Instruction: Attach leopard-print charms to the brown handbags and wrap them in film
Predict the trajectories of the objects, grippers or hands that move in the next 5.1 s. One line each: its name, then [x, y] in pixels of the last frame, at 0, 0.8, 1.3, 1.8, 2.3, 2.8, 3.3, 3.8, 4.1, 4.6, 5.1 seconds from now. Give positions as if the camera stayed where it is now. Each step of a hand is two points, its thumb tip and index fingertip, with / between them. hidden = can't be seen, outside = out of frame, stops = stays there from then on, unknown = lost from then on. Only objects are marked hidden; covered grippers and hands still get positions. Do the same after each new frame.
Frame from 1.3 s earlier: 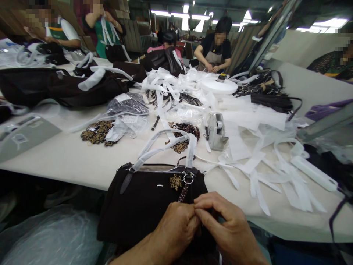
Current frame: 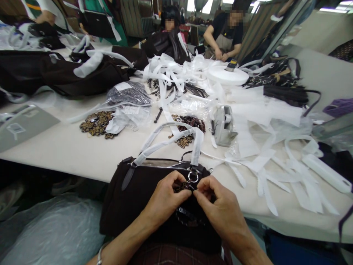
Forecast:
leopard-print charm with braided cord: [182, 188] [180, 185] [180, 186] [181, 187] [183, 191] [189, 186] [186, 189] [188, 188] [189, 188] [187, 191] [186, 193]
left hand: [188, 192]/[186, 187] [188, 190]/[187, 183] [187, 191]/[188, 184] [190, 192]/[189, 185] [187, 178]/[187, 182] [188, 181]/[190, 184] [190, 168]/[192, 173] [189, 171]/[190, 171] [192, 172]/[192, 170] [197, 175]/[193, 172] [189, 173]/[191, 170]
right hand: [199, 191]/[199, 192] [197, 189]/[197, 189] [195, 188]/[196, 189] [196, 188]/[198, 193] [193, 184]/[196, 186] [195, 186]/[194, 188] [203, 173]/[199, 172] [196, 174]/[192, 173] [196, 175]/[193, 174] [196, 173]/[195, 177] [199, 177]/[196, 179]

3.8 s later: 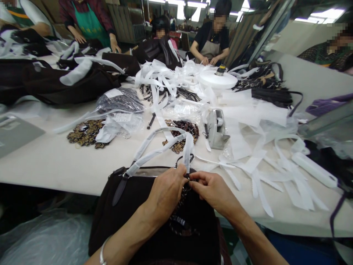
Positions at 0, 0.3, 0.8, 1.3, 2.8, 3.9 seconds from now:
left hand: [183, 178]/[184, 179] [186, 180]/[186, 178] [192, 183]/[187, 180] [183, 181]/[186, 177] [176, 176]/[179, 177] [186, 175]/[187, 180]
right hand: [190, 182]/[187, 180] [191, 182]/[187, 181] [191, 181]/[190, 184] [194, 183]/[191, 186] [200, 184]/[198, 187] [207, 195]/[204, 198]

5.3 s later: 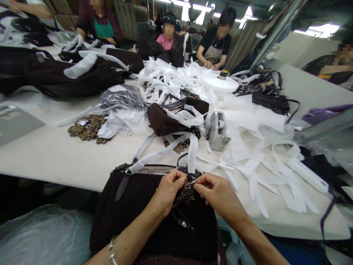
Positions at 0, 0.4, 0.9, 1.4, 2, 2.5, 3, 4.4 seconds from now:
leopard-print charm with braided cord: [186, 194] [188, 196] [187, 194] [186, 194] [190, 193] [189, 194] [187, 193] [175, 209]
left hand: [189, 176]/[185, 180] [188, 179]/[186, 182] [188, 177]/[189, 182] [190, 177]/[190, 177] [190, 184]/[192, 175] [190, 183]/[190, 175] [192, 184]/[189, 175] [152, 180]/[157, 171]
right hand: [197, 185]/[196, 189] [192, 185]/[190, 179] [196, 180]/[193, 181] [196, 183]/[195, 178] [195, 184]/[194, 184] [196, 185]/[193, 185] [195, 186]/[195, 187] [175, 194]/[170, 188]

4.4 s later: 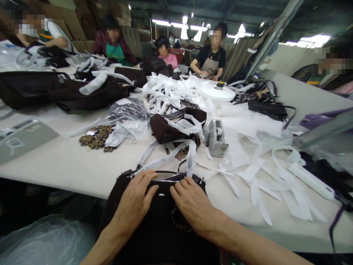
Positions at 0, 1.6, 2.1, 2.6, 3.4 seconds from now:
leopard-print charm with braided cord: [176, 213] hidden hidden [177, 205] [169, 194]
white wrapping film sheet: [245, 125] [245, 125] [244, 125] [228, 147] [161, 239]
dark brown handbag with white-wrapped handles: [156, 219] [175, 176] stops
right hand: [176, 198]/[172, 193] [234, 139]/[236, 137] [233, 137]/[228, 132] unknown

